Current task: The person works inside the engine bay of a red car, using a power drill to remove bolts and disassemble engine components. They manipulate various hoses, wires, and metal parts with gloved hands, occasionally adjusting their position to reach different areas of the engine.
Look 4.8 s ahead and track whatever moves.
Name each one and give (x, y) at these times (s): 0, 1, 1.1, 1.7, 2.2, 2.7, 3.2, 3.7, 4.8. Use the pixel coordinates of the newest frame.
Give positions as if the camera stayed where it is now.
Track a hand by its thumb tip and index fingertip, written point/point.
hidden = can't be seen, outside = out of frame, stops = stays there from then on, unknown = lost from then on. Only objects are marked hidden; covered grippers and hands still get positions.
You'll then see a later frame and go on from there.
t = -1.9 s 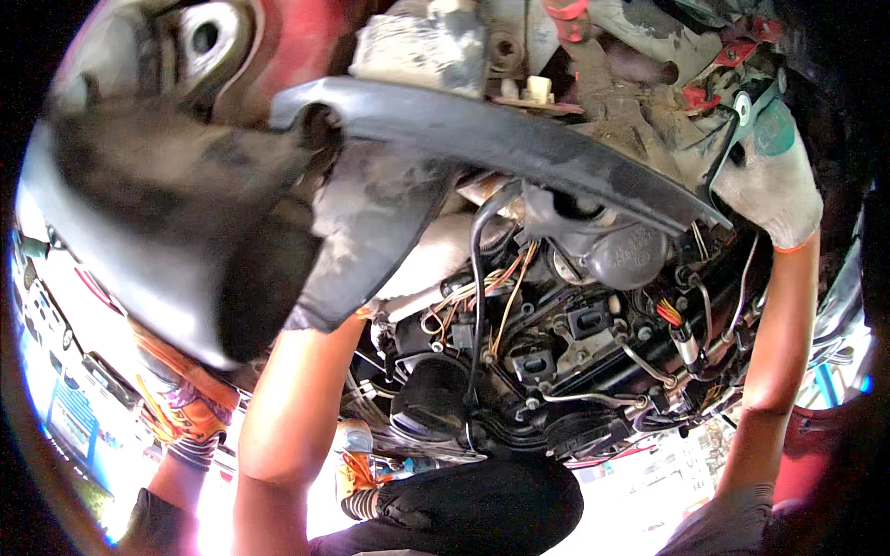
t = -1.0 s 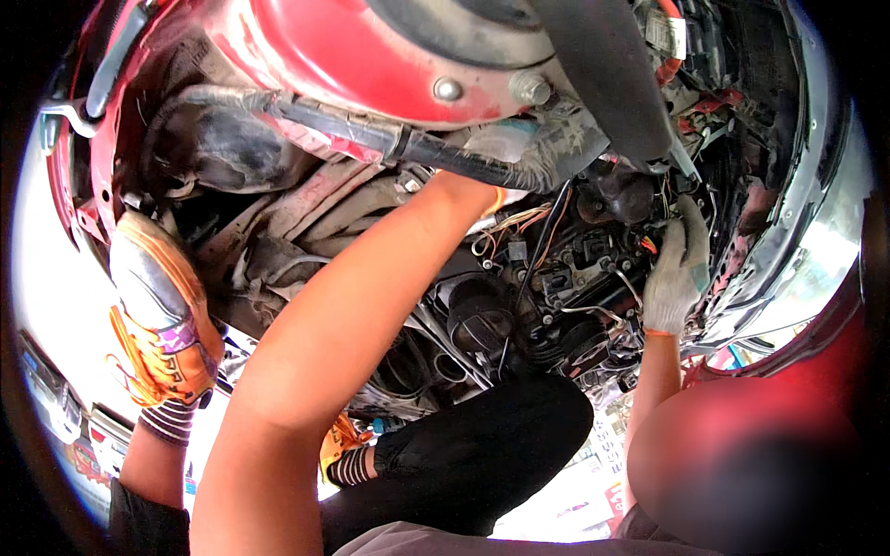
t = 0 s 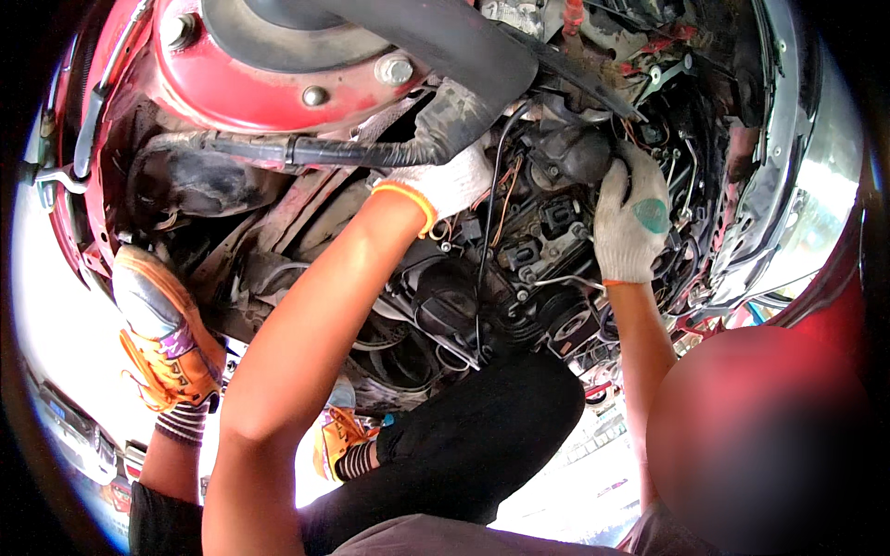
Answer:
orange and yellow wiring harness with black connectors: (506, 178) (506, 178) (506, 178) (506, 178) (506, 178) (506, 178) (506, 178) (493, 196) (484, 193)
left hand: (486, 151)/(487, 140) (415, 117)/(425, 105) (413, 114)/(424, 102) (497, 134)/(472, 122) (522, 147)/(490, 125) (425, 178)/(411, 161) (449, 216)/(436, 176) (452, 183)/(440, 157) (447, 176)/(442, 167)
right hand: (617, 168)/(625, 153) (614, 148)/(618, 135) (614, 145)/(617, 133) (615, 150)/(617, 138) (615, 156)/(618, 144) (620, 152)/(621, 142) (615, 151)/(618, 138) (615, 145)/(614, 131) (524, 188)/(523, 179)

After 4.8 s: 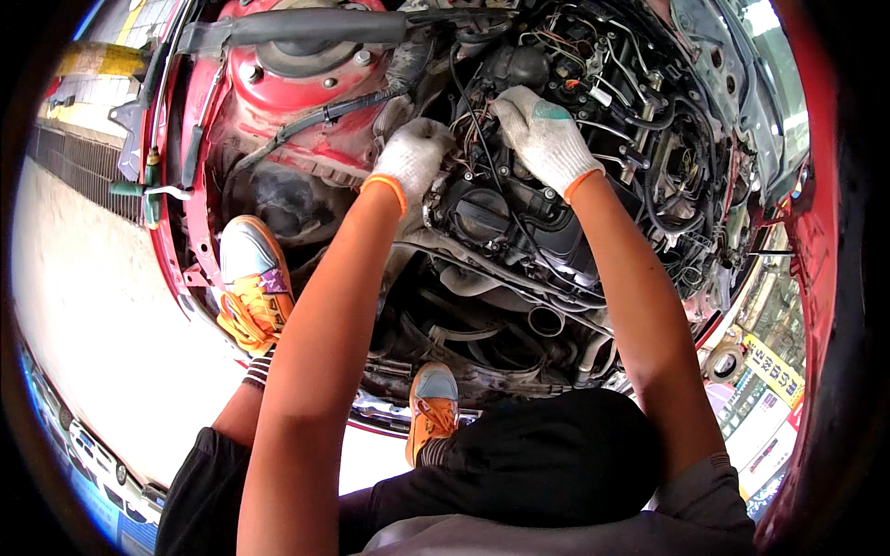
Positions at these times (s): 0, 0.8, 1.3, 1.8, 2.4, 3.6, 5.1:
orange and yellow wiring harness with black connectors: (470, 128) (468, 128) (466, 133) (467, 134) (466, 136) (490, 108) (480, 129)
left hand: (449, 139)/(449, 140) (432, 146)/(437, 146) (456, 167)/(455, 152) (458, 164)/(453, 147) (450, 168)/(444, 148) (451, 171)/(463, 142) (447, 133)/(434, 125)
right hand: (499, 113)/(502, 113) (479, 141)/(495, 132) (479, 158)/(491, 143) (480, 155)/(493, 140) (469, 164)/(492, 140) (585, 125)/(585, 115) (584, 133)/(581, 127)

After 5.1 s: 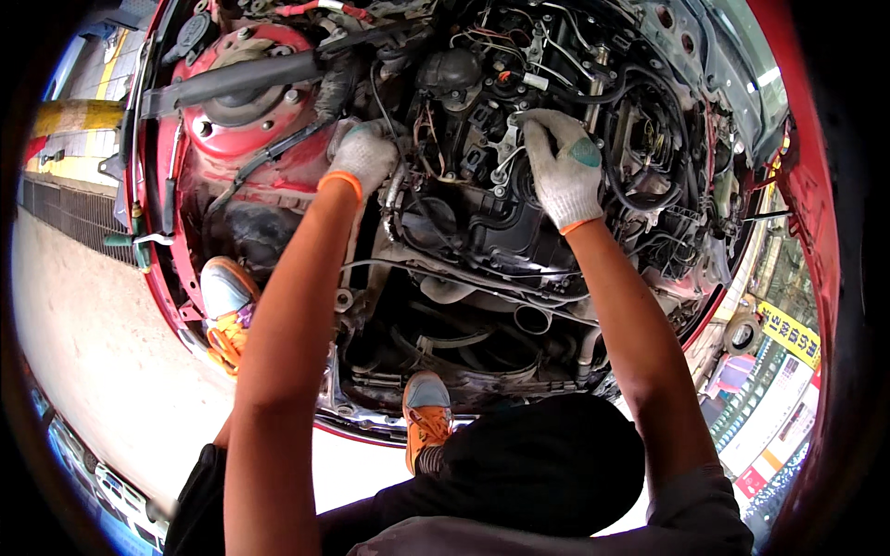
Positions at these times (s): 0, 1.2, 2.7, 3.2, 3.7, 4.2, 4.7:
orange and yellow wiring harness with black connectors: (427, 139) (427, 139) (448, 110) (441, 118) (438, 115) (455, 126) (435, 138)
left hand: (404, 146)/(393, 140) (298, 149)/(291, 137) (491, 57)/(479, 79) (458, 81)/(448, 91) (472, 64)/(468, 82) (500, 87)/(498, 79) (488, 99)/(491, 91)
right hand: (531, 125)/(529, 119) (547, 112)/(544, 99) (577, 149)/(576, 137) (570, 148)/(569, 139) (475, 137)/(479, 128) (526, 101)/(532, 82) (570, 162)/(576, 151)

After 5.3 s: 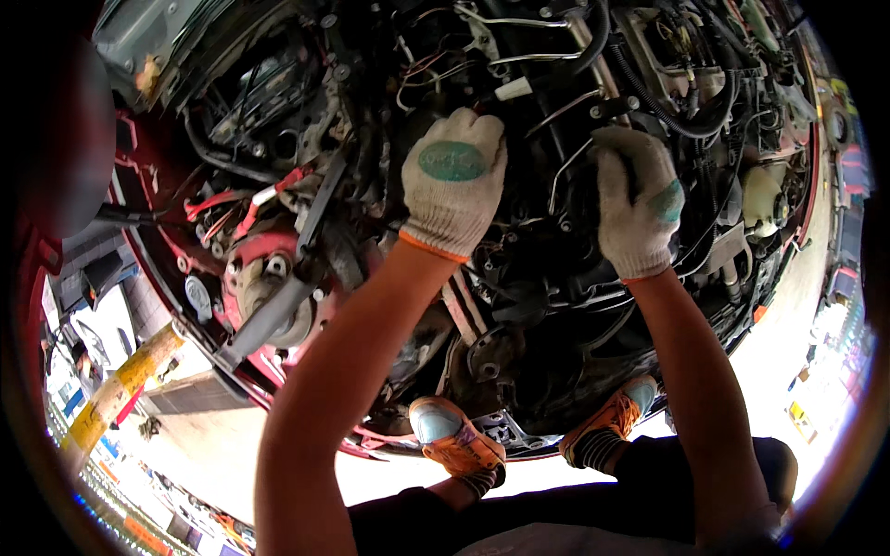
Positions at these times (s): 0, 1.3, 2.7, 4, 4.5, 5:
left hand: (496, 138)/(492, 131) (505, 146)/(502, 135) (495, 146)/(495, 130) (514, 174)/(509, 156) (516, 184)/(521, 168) (519, 196)/(529, 178)
right hand: (609, 154)/(604, 140) (599, 156)/(593, 141) (584, 145)/(578, 134) (588, 139)/(583, 127) (582, 137)/(578, 127) (580, 139)/(574, 131)

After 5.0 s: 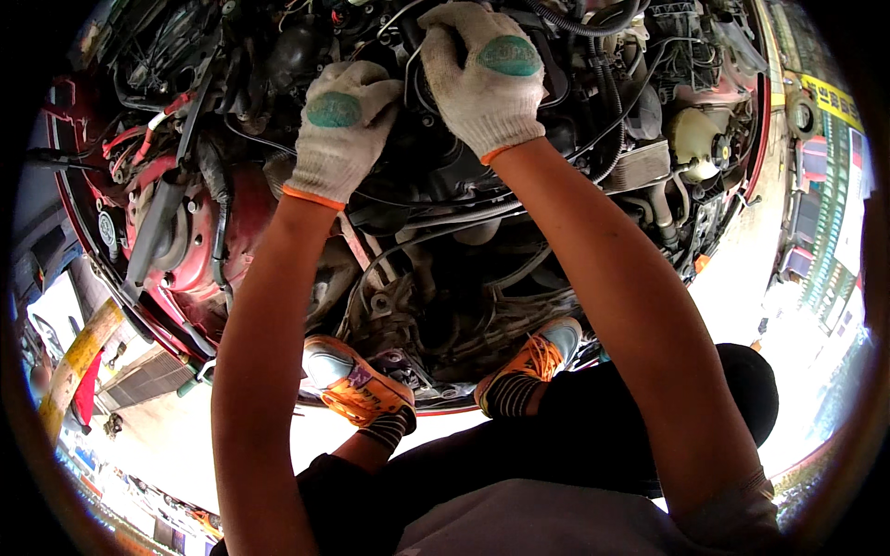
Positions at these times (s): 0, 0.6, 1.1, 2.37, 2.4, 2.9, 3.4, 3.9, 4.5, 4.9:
orange and yellow wiring harness with black connectors: hidden hidden hidden (355, 108) (361, 106) (357, 109) (337, 119) (338, 111) (353, 111) (377, 102)
left hand: (390, 103)/(399, 83) (371, 94)/(381, 93) (364, 91)/(361, 95) (320, 116)/(329, 101) (326, 121)/(337, 108) (329, 107)/(347, 97) (308, 119)/(317, 101) (325, 102)/(322, 78) (322, 70)/(326, 72) (363, 99)/(351, 96)
right hand: (435, 29)/(436, 27) (441, 29)/(440, 24) (430, 30)/(431, 28) (397, 54)/(398, 40) (390, 61)/(390, 46) (437, 103)/(423, 90) (369, 123)/(361, 98) (354, 76)/(349, 56) (408, 113)/(404, 95) (391, 77)/(392, 60)

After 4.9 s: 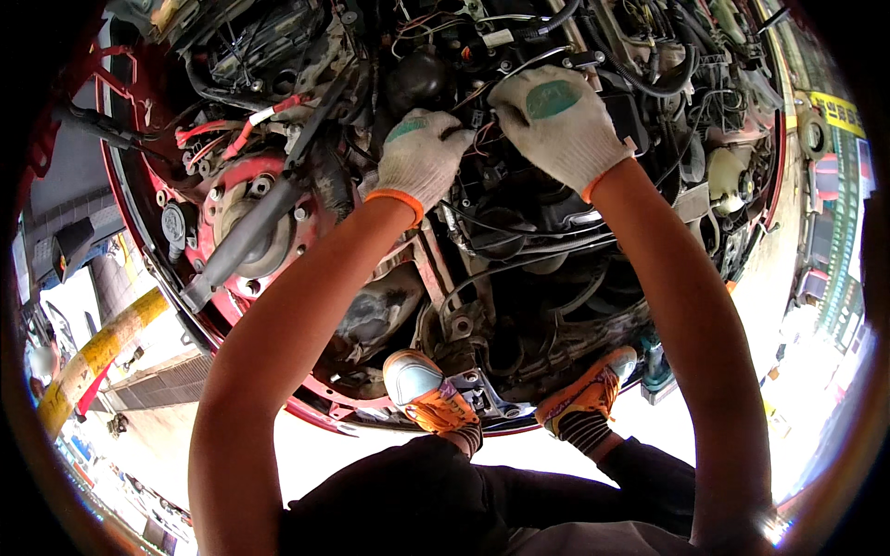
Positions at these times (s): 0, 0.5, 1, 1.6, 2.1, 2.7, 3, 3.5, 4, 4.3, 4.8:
orange and yellow wiring harness with black connectors: (480, 138) (482, 154) (494, 139) (493, 136) (483, 133) (475, 139) (456, 141) (462, 143) (456, 125) (473, 146) (481, 143)
left hand: (470, 133)/(451, 129) (463, 148)/(451, 142) (480, 128)/(459, 124) (476, 127)/(451, 115) (465, 123)/(432, 110) (462, 123)/(451, 103) (453, 106)/(438, 91) (452, 125)/(445, 105) (437, 106)/(428, 99) (475, 153)/(460, 102) (471, 135)/(463, 110)
right hand: (504, 117)/(501, 102) (485, 92)/(481, 85) (503, 56)/(509, 49) (557, 79)/(554, 71) (554, 79)/(548, 70) (552, 75)/(546, 68) (548, 77)/(543, 69) (543, 79)/(537, 71) (542, 79)/(541, 68) (511, 132)/(510, 123) (513, 125)/(512, 106)

